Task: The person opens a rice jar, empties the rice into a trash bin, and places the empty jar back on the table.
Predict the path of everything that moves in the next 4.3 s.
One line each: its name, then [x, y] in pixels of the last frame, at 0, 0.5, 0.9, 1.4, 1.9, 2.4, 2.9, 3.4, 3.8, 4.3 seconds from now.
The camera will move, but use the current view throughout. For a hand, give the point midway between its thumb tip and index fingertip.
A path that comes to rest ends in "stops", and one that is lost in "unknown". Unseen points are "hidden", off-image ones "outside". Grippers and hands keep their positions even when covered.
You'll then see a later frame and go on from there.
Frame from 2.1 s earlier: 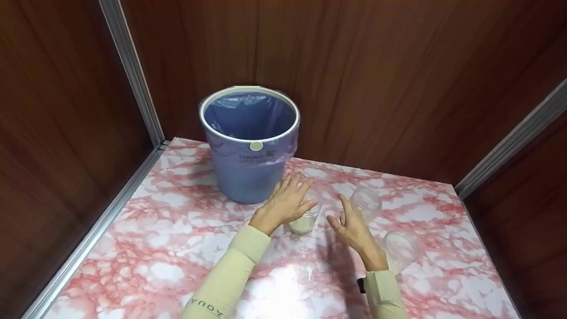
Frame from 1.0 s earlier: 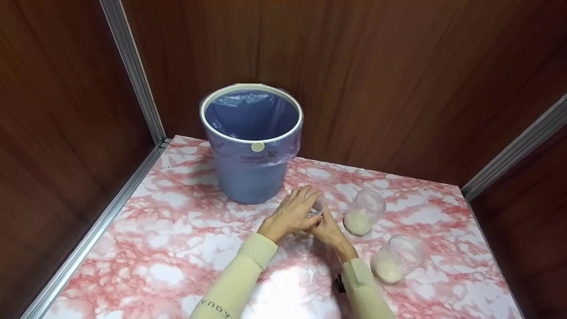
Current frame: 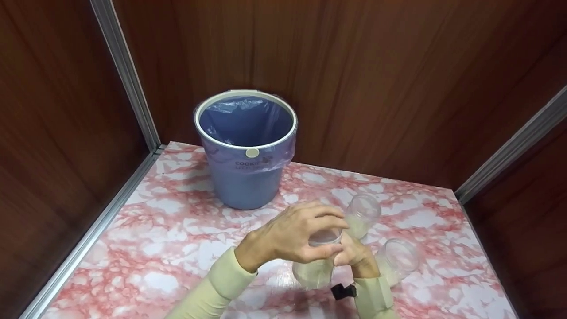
clear plastic rice jar: [317, 261] [314, 247] [315, 229] [312, 232] [309, 236] [306, 240] [314, 181] [319, 154] [313, 133] [304, 122]
clear round jar lid: [324, 233] [319, 222] [313, 207] [336, 276] [324, 255] [296, 223] [244, 233] [203, 235] [190, 246] [184, 252]
left hand: [347, 235] [339, 223] [340, 204] [363, 284] [351, 259] [317, 216] [267, 222] [226, 227] [212, 238] [208, 247]
right hand: [325, 244] [312, 233] [315, 221] unknown

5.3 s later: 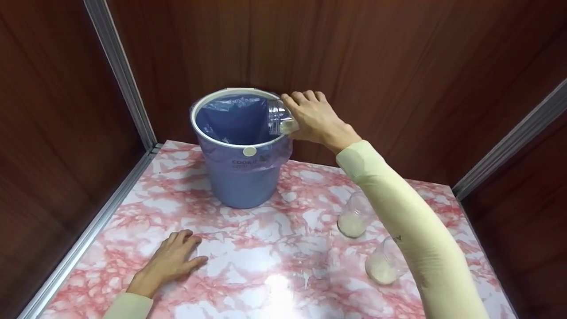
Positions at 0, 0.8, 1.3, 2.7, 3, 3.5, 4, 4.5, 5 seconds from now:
clear plastic rice jar: [291, 118] [285, 116] [284, 114] [276, 119] [272, 117] [271, 115] [267, 112] [268, 116] [302, 110]
left hand: [209, 246] [211, 242] [211, 242] [206, 241] [209, 239] [209, 241] [209, 241] [209, 240] [234, 233]
right hand: [290, 116] [286, 115] [287, 112] [280, 107] [276, 109] [270, 115] [264, 123] [271, 109] [310, 111]

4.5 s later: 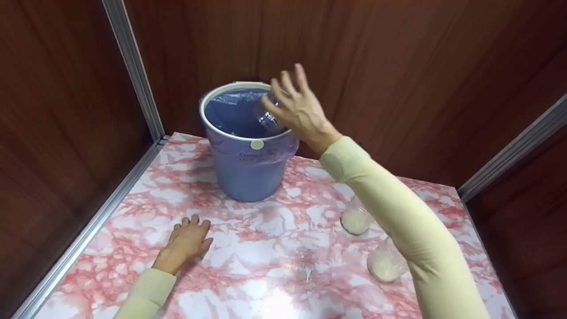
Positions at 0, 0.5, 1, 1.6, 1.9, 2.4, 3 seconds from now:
clear plastic rice jar: [276, 110] [310, 104] [381, 133] [436, 204] [434, 220] [428, 231] [428, 233]
left hand: [214, 231] [239, 224] [265, 224] [310, 232] [330, 241] [382, 258] [391, 248]
right hand: [279, 102] [318, 106] [380, 135] [440, 206] [441, 228] [433, 238] [425, 259]

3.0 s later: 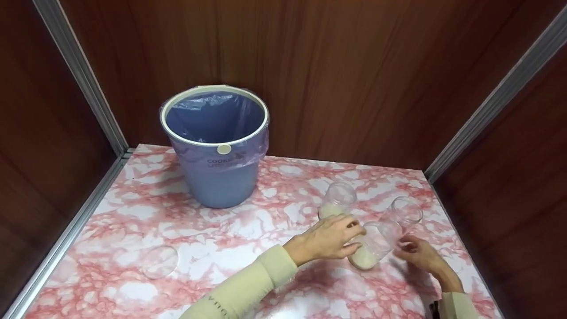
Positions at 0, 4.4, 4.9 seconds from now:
clear plastic rice jar: [371, 246] hidden [312, 224]
clear round jar lid: [378, 237] [318, 253] [264, 216]
left hand: [366, 236] [345, 259] [294, 214]

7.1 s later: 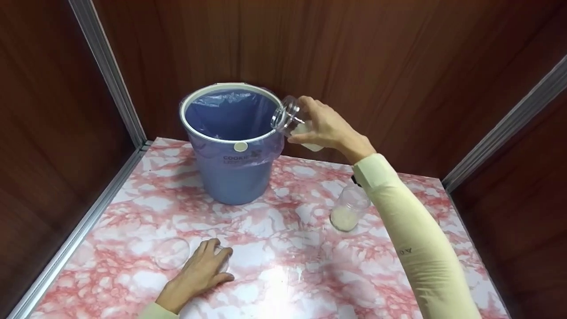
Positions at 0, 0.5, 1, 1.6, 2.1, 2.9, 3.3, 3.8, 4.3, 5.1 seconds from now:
clear plastic rice jar: [299, 125] [286, 116] [284, 114] [281, 113] [280, 112] [278, 111] [277, 110] [275, 110] [271, 110] [266, 109]
right hand: [296, 121] [285, 115] [280, 115] [279, 115] [279, 111] [276, 110] [277, 110] [276, 111] [275, 106] [265, 106]

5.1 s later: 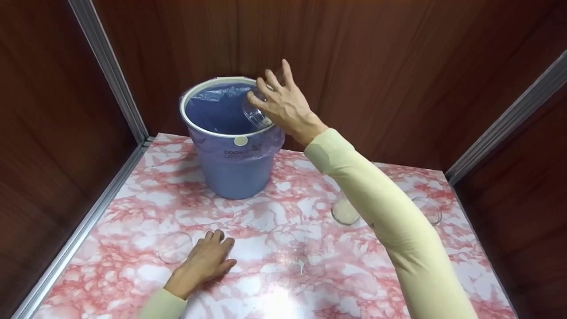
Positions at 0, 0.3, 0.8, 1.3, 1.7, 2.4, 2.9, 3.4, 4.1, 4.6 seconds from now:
clear plastic rice jar: [266, 103] [264, 103] [255, 102] [257, 96] [255, 98] [265, 97] [283, 105] [323, 139] [372, 194] [391, 224]
right hand: [265, 99] [256, 106] [244, 112] [249, 103] [250, 108] [266, 93] [287, 106] [326, 138] [374, 188] [397, 217]

